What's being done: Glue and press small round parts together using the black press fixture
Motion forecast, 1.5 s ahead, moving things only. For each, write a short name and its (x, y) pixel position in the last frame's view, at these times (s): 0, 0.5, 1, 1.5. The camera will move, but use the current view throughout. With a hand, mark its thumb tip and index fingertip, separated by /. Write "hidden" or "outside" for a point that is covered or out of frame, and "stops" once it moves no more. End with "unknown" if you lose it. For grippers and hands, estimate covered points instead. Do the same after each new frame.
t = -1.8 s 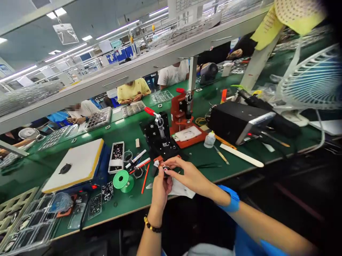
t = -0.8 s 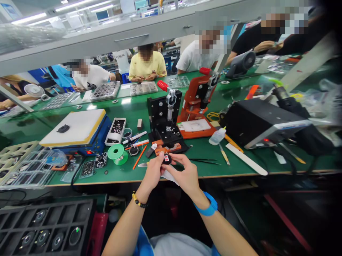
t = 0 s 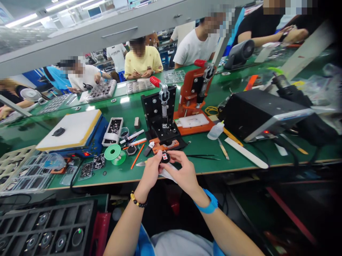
round black part with metal rim and small label: (165, 157) (165, 157) (165, 156) (193, 145)
left hand: (161, 150)/(167, 167) (161, 150)/(171, 164) (158, 150)/(167, 163) (158, 150)/(174, 161)
right hand: (162, 163)/(167, 152) (162, 163)/(167, 153) (163, 163)/(167, 151) (197, 145)/(182, 145)

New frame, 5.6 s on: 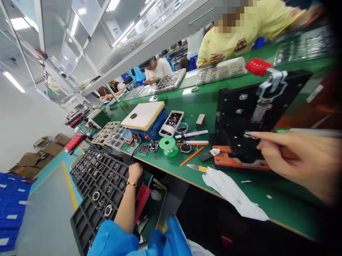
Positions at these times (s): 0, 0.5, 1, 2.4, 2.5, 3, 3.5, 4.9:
black round disc cover: (134, 116) (134, 116) (134, 116) (207, 179) (211, 176) (212, 172) (211, 174) (204, 170)
left hand: (144, 167)/(140, 167) (147, 167)/(145, 171) (132, 112)/(129, 114) (210, 180)/(198, 174) (213, 178)/(200, 173) (212, 176)/(206, 173) (212, 176)/(207, 174) (205, 168)/(196, 158)

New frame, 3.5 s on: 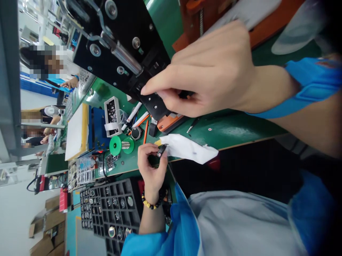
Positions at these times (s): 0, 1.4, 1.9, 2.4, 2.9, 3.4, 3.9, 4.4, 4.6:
black round disc cover: (161, 151) (153, 155) (153, 155) (159, 152) (163, 150) (178, 149) (175, 149) (171, 146) (172, 150)
left hand: (164, 151)/(159, 153) (151, 152)/(143, 146) (152, 152)/(142, 143) (163, 151)/(146, 139) (165, 151)/(157, 143) (176, 150)/(169, 139) (172, 152)/(167, 143) (159, 147)/(162, 144) (160, 148)/(162, 150)
right hand: (166, 80)/(142, 87) (161, 82)/(145, 85) (164, 81)/(142, 86) (163, 80)/(143, 86) (167, 77)/(145, 84) (206, 83)/(181, 83) (207, 155)/(202, 145) (175, 152)/(174, 140) (176, 151)/(176, 145)

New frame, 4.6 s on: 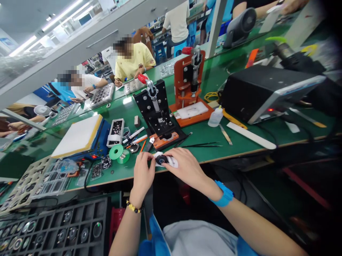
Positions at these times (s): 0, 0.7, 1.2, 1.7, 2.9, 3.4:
black round disc cover: (161, 160) (172, 151) (168, 158) (172, 157) stops
white wiping cloth: (170, 161) (162, 156) (161, 158) (164, 158) (175, 159) (176, 160)
translucent squeeze bottle with yellow nozzle: (215, 117) (215, 117) (215, 117) (215, 117) (219, 113) (203, 154)
left hand: (154, 158)/(155, 160) (153, 152)/(150, 158) (155, 154)/(154, 160) (168, 161)/(164, 155) (170, 161)/(166, 154) (170, 159)/(166, 154)
right hand: (164, 162)/(165, 158) (173, 154)/(173, 150) (167, 161)/(166, 157) (170, 158)/(168, 154) (215, 118)/(222, 108) (205, 156)/(201, 148)

